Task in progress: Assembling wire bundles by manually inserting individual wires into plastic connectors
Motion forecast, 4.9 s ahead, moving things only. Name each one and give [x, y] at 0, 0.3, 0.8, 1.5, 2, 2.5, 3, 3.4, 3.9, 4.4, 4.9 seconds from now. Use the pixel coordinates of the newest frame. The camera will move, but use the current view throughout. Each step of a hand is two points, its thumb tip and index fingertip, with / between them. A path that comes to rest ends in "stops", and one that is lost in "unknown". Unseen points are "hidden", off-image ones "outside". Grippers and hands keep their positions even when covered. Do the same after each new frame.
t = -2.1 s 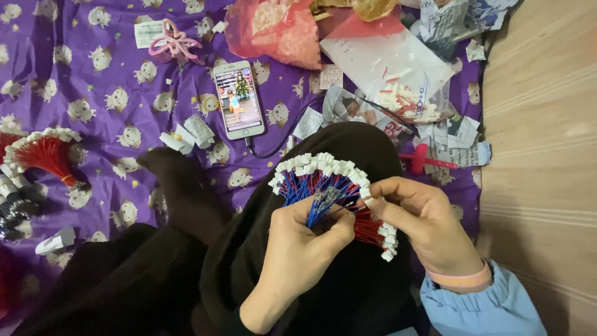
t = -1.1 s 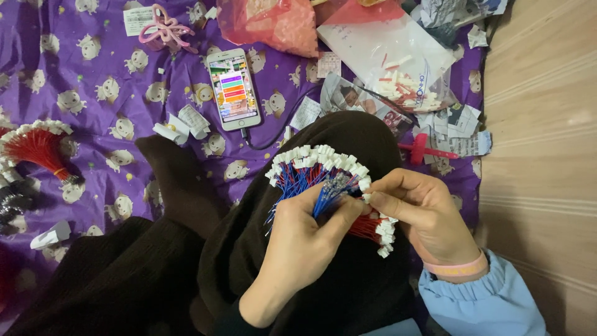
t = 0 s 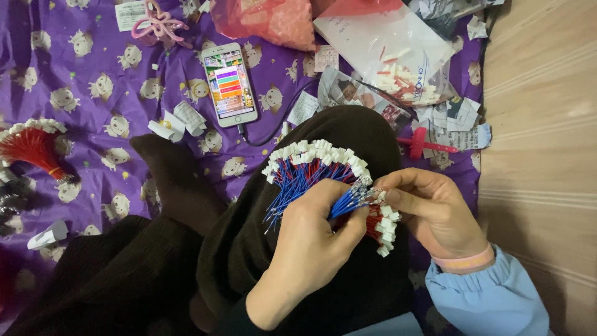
bunch of loose blue wires: [349, 203] [344, 201] [340, 197] [339, 195] [340, 195] [341, 193] [334, 183] [341, 193] [348, 202] [339, 189] [338, 190]
left hand: [359, 215]/[359, 206] [359, 210]/[356, 202] [358, 206]/[353, 203] [363, 207]/[360, 205] [361, 208]/[359, 203] [364, 205]/[361, 202] [351, 188]/[353, 184] [358, 199]/[364, 195] [366, 216]/[369, 218] [358, 208]/[355, 216] [359, 210]/[359, 214]
right hand: [392, 197]/[384, 187] [390, 195]/[383, 184] [390, 195]/[387, 184] [391, 192]/[386, 186] [390, 190]/[386, 185] [387, 194]/[385, 188] [384, 208]/[376, 186] [389, 198]/[376, 185] [382, 203]/[375, 190] [389, 195]/[375, 190] [383, 197]/[375, 190]

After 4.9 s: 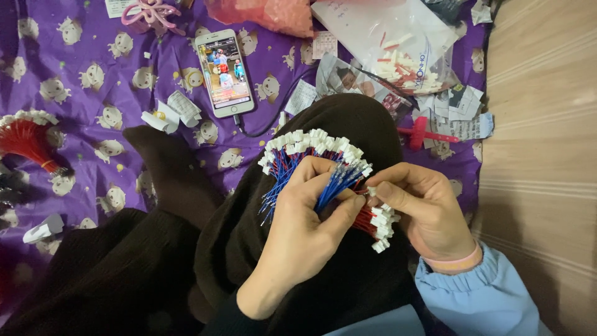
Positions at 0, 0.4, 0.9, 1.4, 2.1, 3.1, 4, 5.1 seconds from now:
red and blue wire bundle with white connectors: [326, 168] [327, 169] [335, 179] [328, 170] [327, 166] [327, 168] [321, 163] [343, 177]
bunch of loose blue wires: [335, 184] [339, 183] [247, 168] [341, 179] [348, 193] [336, 179] [339, 182] [192, 135]
left hand: [357, 204]/[356, 208] [364, 198]/[364, 197] [277, 160]/[298, 185] [348, 193]/[346, 169] [354, 203]/[356, 202] [346, 200]/[350, 203] [338, 196]/[343, 200] [203, 111]/[209, 124]
right hand: [382, 190]/[373, 183] [396, 178]/[372, 183] [384, 193]/[370, 174] [388, 194]/[377, 180] [386, 196]/[375, 182] [387, 189]/[372, 178] [377, 183]/[365, 185] [408, 172]/[391, 161]

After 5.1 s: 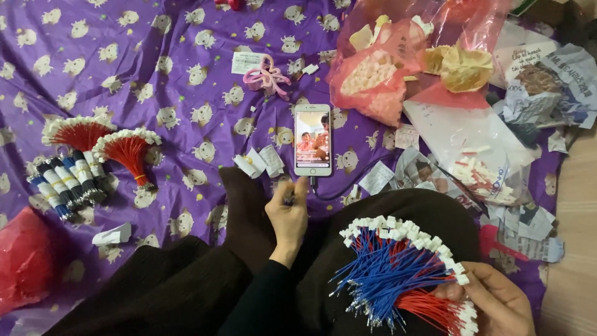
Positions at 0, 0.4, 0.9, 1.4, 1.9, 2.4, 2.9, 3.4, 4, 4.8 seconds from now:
red and blue wire bundle with white connectors: [403, 269] [405, 274] [409, 275] [410, 253] [423, 283] [410, 288] [428, 288] [408, 275] [408, 260] [416, 267]
bunch of loose blue wires: [288, 199] [299, 189] [310, 179] [425, 303] [417, 280] [391, 264] [403, 272] outside [455, 319] [433, 304]
left hand: [305, 182]/[304, 193] [298, 166]/[302, 140] [303, 183]/[305, 155] [438, 300]/[450, 261] [443, 301]/[428, 225] [413, 273]/[376, 237] [438, 278]/[398, 227] outside [445, 331]/[455, 314] [445, 315]/[436, 317]
right hand: [475, 285]/[457, 268] [479, 289]/[461, 275] [482, 290]/[463, 275] [481, 287]/[466, 272] [476, 301]/[470, 283] [448, 330]/[467, 320] [457, 292]/[456, 263] [469, 290]/[460, 271] [470, 293]/[462, 273] [471, 298]/[462, 283]

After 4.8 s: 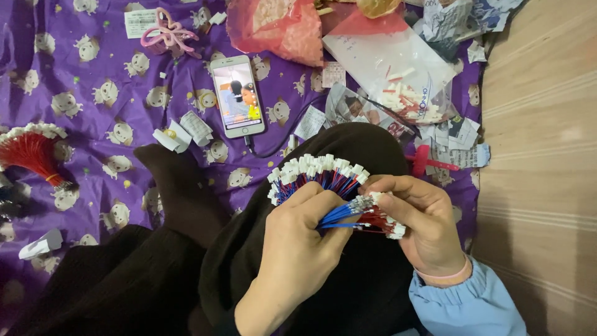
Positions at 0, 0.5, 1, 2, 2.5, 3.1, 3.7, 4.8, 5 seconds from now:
bunch of loose blue wires: [341, 214] [348, 219] [350, 212] [275, 188] [335, 211] [343, 210] [339, 194] [348, 207] [340, 206]
left hand: [354, 220]/[345, 225] [347, 225]/[349, 221] [355, 218]/[351, 221] [288, 202]/[297, 165] [346, 220]/[342, 217] [350, 220]/[345, 212] [347, 203]/[348, 188] [358, 220]/[356, 215] [356, 218]/[356, 208]
right hand: [384, 201]/[375, 190] [386, 201]/[377, 189] [383, 203]/[373, 190] [376, 201]/[376, 199] [383, 195]/[373, 188] [384, 194]/[381, 186] [388, 217]/[378, 180] [391, 212]/[380, 191] [386, 212]/[377, 198]

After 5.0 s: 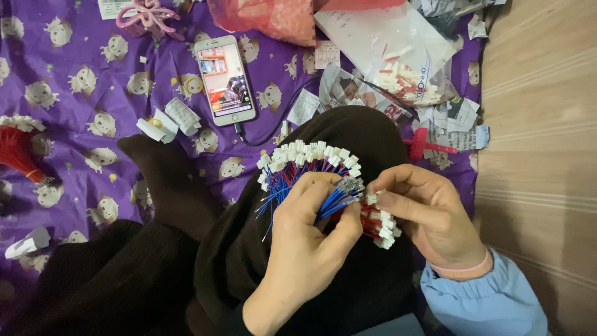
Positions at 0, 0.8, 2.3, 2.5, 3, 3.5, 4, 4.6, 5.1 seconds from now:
red and blue wire bundle with white connectors: [322, 173] [322, 173] [322, 171] [322, 171] [323, 171] [323, 171] [324, 171] [315, 164] [336, 181]
bunch of loose blue wires: [336, 199] [334, 198] [330, 187] [331, 187] [340, 189] [345, 197] [352, 200] [338, 175] [261, 178]
left hand: [353, 211]/[353, 200] [352, 211]/[351, 199] [352, 195]/[349, 195] [352, 204]/[356, 195] [356, 204]/[351, 206] [357, 208]/[349, 204] [358, 209]/[354, 200] [346, 185]/[344, 169] [278, 186]/[279, 149]
right hand: [385, 202]/[376, 187] [384, 199]/[374, 186] [391, 198]/[373, 188] [390, 201]/[377, 185] [388, 197]/[382, 188] [388, 192]/[384, 186] [387, 194]/[383, 185] [371, 206]/[370, 179] [381, 196]/[373, 183]

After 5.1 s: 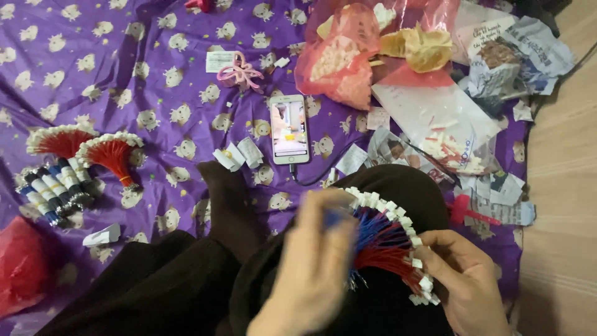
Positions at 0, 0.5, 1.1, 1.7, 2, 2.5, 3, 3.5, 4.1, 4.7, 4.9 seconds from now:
red and blue wire bundle with white connectors: [381, 233] [369, 220] [373, 223] [376, 222] [374, 222] [373, 223] [373, 223] [376, 227] [373, 221] stops
bunch of loose blue wires: [334, 218] [395, 226] [382, 225] [385, 236] [386, 236] [387, 240] [386, 238] [381, 223] [388, 231] stops
left hand: [347, 227]/[351, 198] [399, 240]/[394, 237] [393, 249]/[394, 251] [388, 257]/[387, 251] [388, 256]/[385, 255] [388, 258]/[383, 259] [391, 258]/[387, 258] [393, 232]/[385, 221] [394, 252]/[399, 237] [398, 255]/[396, 249] [402, 253]/[399, 247]
right hand: [424, 255]/[417, 241] [429, 252]/[411, 241] [429, 252]/[415, 245] [419, 256]/[413, 243] [419, 258]/[411, 244] [421, 257]/[413, 245] [421, 258]/[412, 246] [428, 256]/[412, 230] [430, 253]/[421, 239] stops

